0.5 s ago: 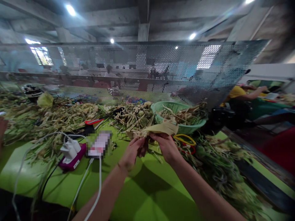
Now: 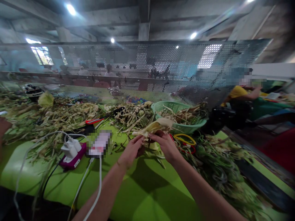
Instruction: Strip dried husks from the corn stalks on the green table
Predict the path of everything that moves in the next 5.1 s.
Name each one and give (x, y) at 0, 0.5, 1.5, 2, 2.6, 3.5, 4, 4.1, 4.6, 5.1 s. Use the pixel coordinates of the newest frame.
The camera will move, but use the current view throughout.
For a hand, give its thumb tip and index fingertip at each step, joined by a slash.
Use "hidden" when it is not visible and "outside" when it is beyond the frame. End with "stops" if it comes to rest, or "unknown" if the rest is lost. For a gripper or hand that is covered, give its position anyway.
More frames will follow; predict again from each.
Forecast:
dried corn husk bundle: (156, 127) (167, 129) (165, 138) (171, 128) (158, 128) (149, 129) (144, 133) (145, 132) (150, 132) (157, 133)
left hand: (148, 138)/(148, 140) (156, 152)/(157, 160) (155, 145)/(154, 150) unknown
right hand: (149, 135)/(148, 135) (159, 129)/(158, 133) (150, 131)/(153, 135) (156, 134)/(155, 135) (151, 141)/(150, 138) (146, 138)/(146, 133) (153, 132)/(150, 131) (152, 132)/(151, 131) (164, 125)/(163, 124) (165, 127)/(163, 123)

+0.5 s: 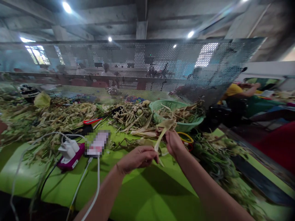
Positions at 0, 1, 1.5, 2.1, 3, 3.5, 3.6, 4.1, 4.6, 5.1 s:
dried corn husk bundle: (165, 127) (163, 137) (169, 127) (156, 126) (147, 128) (142, 131) (143, 131) (149, 130) (155, 131) (159, 124)
left hand: (154, 150)/(155, 159) (153, 144)/(152, 148) unknown
right hand: (157, 127)/(156, 131) (148, 129)/(151, 133) (154, 132)/(153, 134) (150, 139)/(148, 137) (144, 137)/(144, 132) (151, 130)/(149, 130) (150, 130)/(149, 130) (162, 124)/(161, 122) (163, 125)/(162, 121) (161, 126)/(160, 126)

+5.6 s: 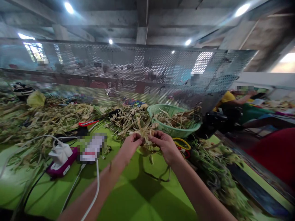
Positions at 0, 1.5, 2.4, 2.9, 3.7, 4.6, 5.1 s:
dried corn husk bundle: (146, 132) (141, 135) (136, 134) (142, 133) (147, 135) (149, 137) (148, 135)
left hand: (145, 139)/(143, 141) (130, 131)/(127, 132) (123, 128)/(120, 129) (139, 134)/(136, 133) (147, 143)/(144, 144) (150, 144)/(144, 145) (148, 141)/(144, 144)
right hand: (149, 136)/(150, 137) (169, 125)/(171, 128) (197, 122)/(201, 122) (143, 142)/(143, 143) (145, 140)/(149, 139) (152, 133)/(154, 136) (144, 139)/(149, 139)

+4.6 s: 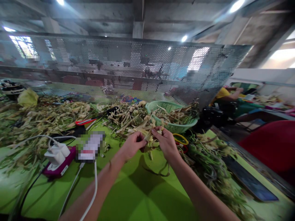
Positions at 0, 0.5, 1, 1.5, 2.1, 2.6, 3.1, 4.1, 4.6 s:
dried corn husk bundle: (148, 133) (147, 131) (147, 134) (148, 134) (146, 135) (144, 134) (142, 131) (146, 136) (150, 136)
left hand: (150, 141)/(144, 141) (148, 138)/(143, 140) (152, 140)/(144, 143) (152, 141)/(146, 144) (146, 136)/(145, 138) (136, 127)/(135, 130) (126, 122)/(124, 124) (147, 136)/(146, 137) (149, 136)/(149, 143)
right hand: (151, 130)/(153, 133) (144, 136)/(148, 136) (152, 130)/(153, 133) (157, 127)/(159, 129) (148, 132)/(150, 134) (156, 127)/(158, 129) (165, 124)/(167, 124) (151, 132)/(150, 134) (151, 133)/(150, 134)

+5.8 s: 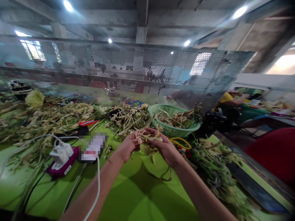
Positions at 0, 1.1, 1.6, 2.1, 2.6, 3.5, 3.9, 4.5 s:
left hand: (147, 141)/(147, 134) (126, 126)/(123, 128) (143, 132)/(139, 135) (143, 132)/(137, 136) (139, 129)/(137, 134) (135, 127)/(134, 132) (136, 128)/(132, 132) (146, 137)/(148, 138)
right hand: (150, 140)/(147, 129) (151, 138)/(149, 138) (148, 141)/(143, 142) (158, 133)/(154, 132) (163, 128)/(161, 133) (142, 145)/(143, 147) (146, 141)/(145, 145) (152, 137)/(153, 136)

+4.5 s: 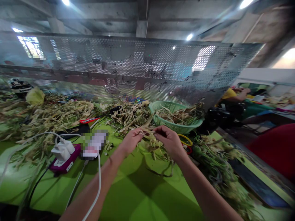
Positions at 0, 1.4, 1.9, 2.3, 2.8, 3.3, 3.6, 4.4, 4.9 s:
dried corn husk bundle: (147, 133) (148, 135) (149, 132) (141, 133) (140, 136) (137, 139) (139, 136) (146, 134) (146, 136)
left hand: (147, 134)/(149, 135) (145, 135)/(142, 142) (143, 129)/(142, 135) (137, 125)/(138, 126) (139, 125)/(139, 128) (137, 124)/(137, 128) (134, 122)/(134, 125) (137, 125)/(135, 125) (135, 129)/(135, 119)
right hand: (153, 134)/(154, 133) (157, 134)/(155, 135) (166, 125)/(165, 125) (147, 135)/(145, 137) (140, 143)/(141, 144) (137, 147)/(141, 146) (142, 144)/(143, 143) (156, 134)/(154, 135) (159, 138)/(156, 139)

